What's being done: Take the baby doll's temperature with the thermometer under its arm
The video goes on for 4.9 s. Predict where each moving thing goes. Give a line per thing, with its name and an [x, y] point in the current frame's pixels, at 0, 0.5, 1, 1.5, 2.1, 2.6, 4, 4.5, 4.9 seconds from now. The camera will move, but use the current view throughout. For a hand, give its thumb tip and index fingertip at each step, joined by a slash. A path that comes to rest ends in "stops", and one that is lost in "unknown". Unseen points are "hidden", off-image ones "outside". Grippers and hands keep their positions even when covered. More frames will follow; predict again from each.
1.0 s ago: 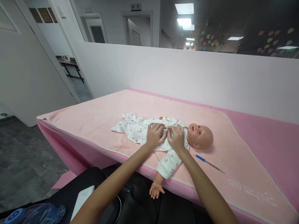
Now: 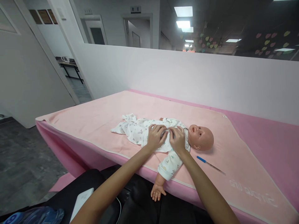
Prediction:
left hand: [167, 132]/[168, 131] [166, 133]/[168, 131] [166, 132]/[168, 132] [166, 132]/[167, 132] [167, 133]/[167, 134] [168, 134]/[170, 132] [156, 133]/[158, 132] [155, 133]/[157, 133] [153, 132]/[151, 136]
right hand: [172, 131]/[168, 130] [171, 133]/[166, 130] [172, 132]/[167, 128] [171, 131]/[168, 127] [172, 132]/[169, 131] [173, 132]/[169, 133] [160, 132]/[159, 133] stops

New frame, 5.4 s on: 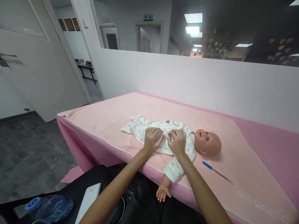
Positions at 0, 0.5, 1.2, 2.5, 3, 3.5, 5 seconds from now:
glass thermometer with blue end: [217, 172] [217, 172] [223, 173] [212, 161] [215, 155] hidden [215, 173]
left hand: [162, 134]/[162, 133] [166, 136]/[166, 135] [163, 133]/[163, 132] [162, 132]/[163, 135] [161, 132]/[163, 134] [161, 132]/[162, 134] [187, 137]/[188, 136]
right hand: [171, 135]/[168, 135] [193, 154]/[189, 150] [225, 165]/[225, 168] [226, 149]/[210, 149] [213, 160]/[205, 157] unknown

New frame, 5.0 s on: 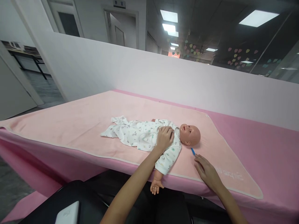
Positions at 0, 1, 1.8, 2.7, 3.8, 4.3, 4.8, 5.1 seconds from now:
white patterned baby onesie: [148, 135] [152, 135] stops
left hand: [173, 133]/[174, 133] [171, 131]/[172, 129] [170, 131]/[172, 131] [162, 134]/[164, 133] [163, 134]/[163, 134] [155, 133]/[158, 130] [151, 136]/[153, 136] [150, 134]/[152, 135]
right hand: [196, 164]/[193, 160] [172, 134]/[169, 126] [172, 133]/[169, 124] [174, 133]/[169, 128] [166, 134]/[164, 136] stops

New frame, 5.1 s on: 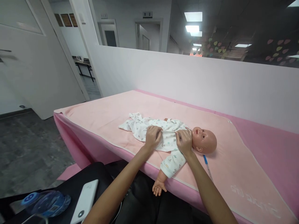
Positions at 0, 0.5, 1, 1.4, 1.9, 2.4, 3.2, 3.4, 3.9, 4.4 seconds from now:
glass thermometer with blue end: [208, 168] [208, 168] [208, 168] [208, 168] [208, 168] [208, 168] [208, 168] [208, 168] [208, 167] [227, 157]
left hand: [160, 132]/[162, 133] [161, 134]/[163, 133] [161, 132]/[162, 131] [160, 131]/[161, 131] [159, 131]/[160, 132] [158, 131]/[159, 131] [171, 120]/[172, 120] [182, 126]/[180, 129] [182, 134]/[178, 131] [179, 119]/[177, 125]
right hand: [177, 133]/[176, 136] [177, 133]/[176, 136] [177, 133]/[176, 136] [177, 133]/[176, 136] [177, 133]/[176, 136] [178, 133]/[176, 135] [186, 138]/[185, 136] [205, 157]/[203, 154] [210, 175]/[211, 178] [231, 164]/[231, 169]

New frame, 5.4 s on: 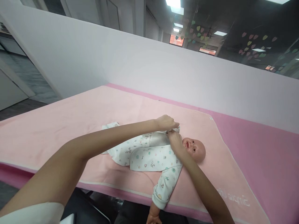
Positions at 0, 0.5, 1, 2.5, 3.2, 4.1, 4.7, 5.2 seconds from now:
left hand: [175, 128]/[174, 127] [172, 136]/[173, 132] [139, 140]/[141, 143] [163, 131]/[159, 131] stops
right hand: [165, 134]/[168, 136] [180, 135]/[179, 138] [185, 142]/[182, 146] [204, 145]/[200, 139] [197, 146]/[196, 139] [204, 142]/[202, 135] [197, 147]/[199, 138] [206, 148]/[197, 141]

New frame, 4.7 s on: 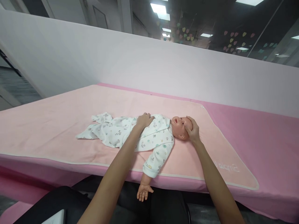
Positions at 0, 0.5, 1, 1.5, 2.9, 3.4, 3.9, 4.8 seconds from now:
right hand: [185, 124]/[187, 117] [192, 122]/[185, 119] [193, 122]/[193, 118] [188, 122]/[186, 118] [192, 121]/[190, 119] [185, 122]/[185, 118] unknown

